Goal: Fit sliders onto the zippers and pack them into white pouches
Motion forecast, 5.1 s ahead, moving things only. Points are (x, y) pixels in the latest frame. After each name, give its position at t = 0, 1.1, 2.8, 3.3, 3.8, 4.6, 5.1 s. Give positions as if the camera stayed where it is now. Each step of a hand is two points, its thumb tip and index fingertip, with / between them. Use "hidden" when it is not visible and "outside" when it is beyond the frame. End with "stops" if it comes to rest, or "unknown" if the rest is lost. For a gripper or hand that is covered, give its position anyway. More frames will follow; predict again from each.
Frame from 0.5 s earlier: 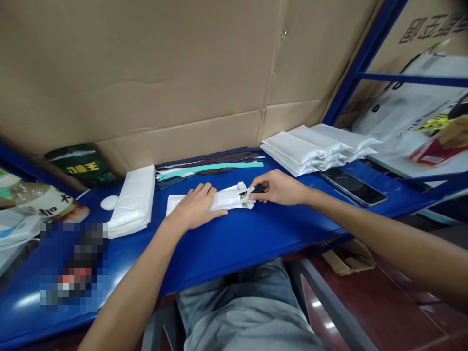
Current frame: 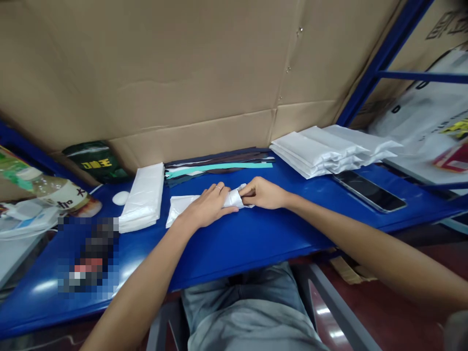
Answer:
white pouch: (208, 206) (206, 203) hidden (347, 129) stops
turquoise zipper: (219, 166) (219, 166) (219, 166) (219, 166) (218, 168) (247, 162) (245, 162)
left hand: (238, 209)/(230, 195) (236, 209)/(217, 188) (230, 191)/(220, 203) (215, 187)/(211, 190) (175, 178)/(172, 174) (223, 185)/(227, 183) (223, 189)/(231, 184)

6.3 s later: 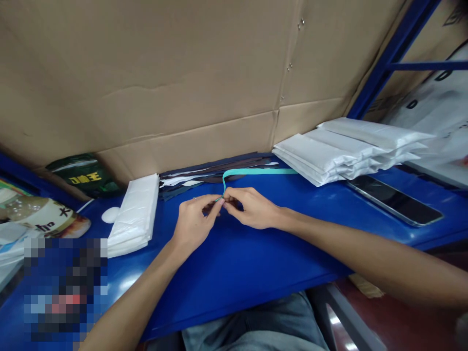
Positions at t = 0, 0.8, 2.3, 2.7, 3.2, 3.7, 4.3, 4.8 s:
turquoise zipper: (247, 172) (196, 174) (235, 187) (232, 203) stops
dark gray zipper: hidden hidden hidden (217, 182) (217, 181) (223, 181) (229, 180) (208, 171)
left hand: (223, 201)/(226, 200) (129, 178)/(134, 183) (164, 204)/(157, 210) (167, 200)/(168, 196) (167, 199)/(169, 201) (211, 199)/(213, 200) (213, 199)/(216, 200) unknown
right hand: (228, 205)/(230, 209) (268, 170)/(265, 170) unknown

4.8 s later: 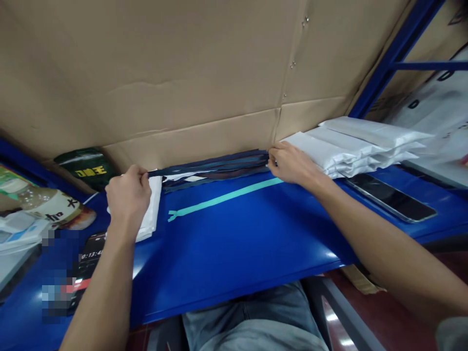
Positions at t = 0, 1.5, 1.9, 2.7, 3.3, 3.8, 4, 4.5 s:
dark gray zipper: (210, 166) (207, 185) (235, 184) (233, 196) stops
dark gray zipper: hidden hidden (221, 180) (221, 180) (221, 180) (221, 181) (221, 181) (237, 179)
right hand: (272, 159)/(271, 163) (261, 178)/(255, 168) (301, 161)/(303, 154) (282, 172)/(291, 162) (266, 174)/(277, 168) (262, 176)/(272, 169) (253, 177)/(257, 173) (225, 202)/(228, 206)

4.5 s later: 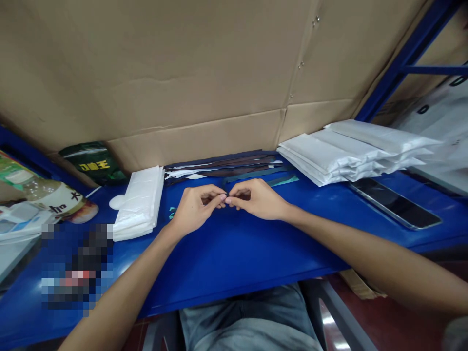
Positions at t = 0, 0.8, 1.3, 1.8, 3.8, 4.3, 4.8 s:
dark gray zipper: (240, 178) (239, 178) (241, 178) (207, 169) (236, 194) stops
left hand: (228, 197)/(227, 199) (229, 200)/(230, 201) (226, 193)/(227, 194) (149, 173)/(146, 169) (178, 201)/(166, 212) (179, 176)/(173, 173) (170, 174)/(170, 172)
right hand: (227, 201)/(230, 206) (230, 204)/(232, 207) (233, 192)/(238, 198) (269, 166)/(269, 170) (281, 170)/(291, 163) (259, 179)/(264, 177) (258, 180)/(263, 179)

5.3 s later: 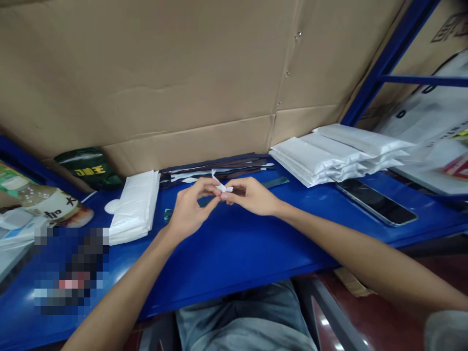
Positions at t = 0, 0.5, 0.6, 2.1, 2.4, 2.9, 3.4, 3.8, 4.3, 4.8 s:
white zipper: (216, 179) (216, 177) (216, 177) (197, 191) (176, 196) (175, 196) (222, 172) (228, 194) (226, 199) (224, 199)
right hand: (222, 199)/(221, 200) (223, 197)/(220, 195) (223, 196)/(219, 195) (239, 184)/(242, 184) (228, 196)/(231, 193) (225, 201)/(222, 196) (279, 166)/(273, 160) (290, 176)/(282, 171) (273, 176)/(280, 169) (264, 165)/(274, 162)

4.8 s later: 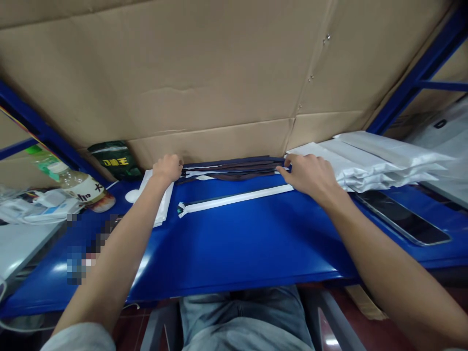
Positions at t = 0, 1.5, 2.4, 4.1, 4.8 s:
pale lavender-gray zipper: (227, 168) (237, 169) (215, 159) (231, 164) (237, 197)
left hand: (181, 168)/(181, 167) (240, 197)/(238, 193) (156, 157)/(154, 159) (169, 173)/(165, 174) (184, 210)/(173, 213)
right hand: (278, 167)/(289, 165) (240, 192)/(240, 197) (281, 161)/(279, 166) unknown

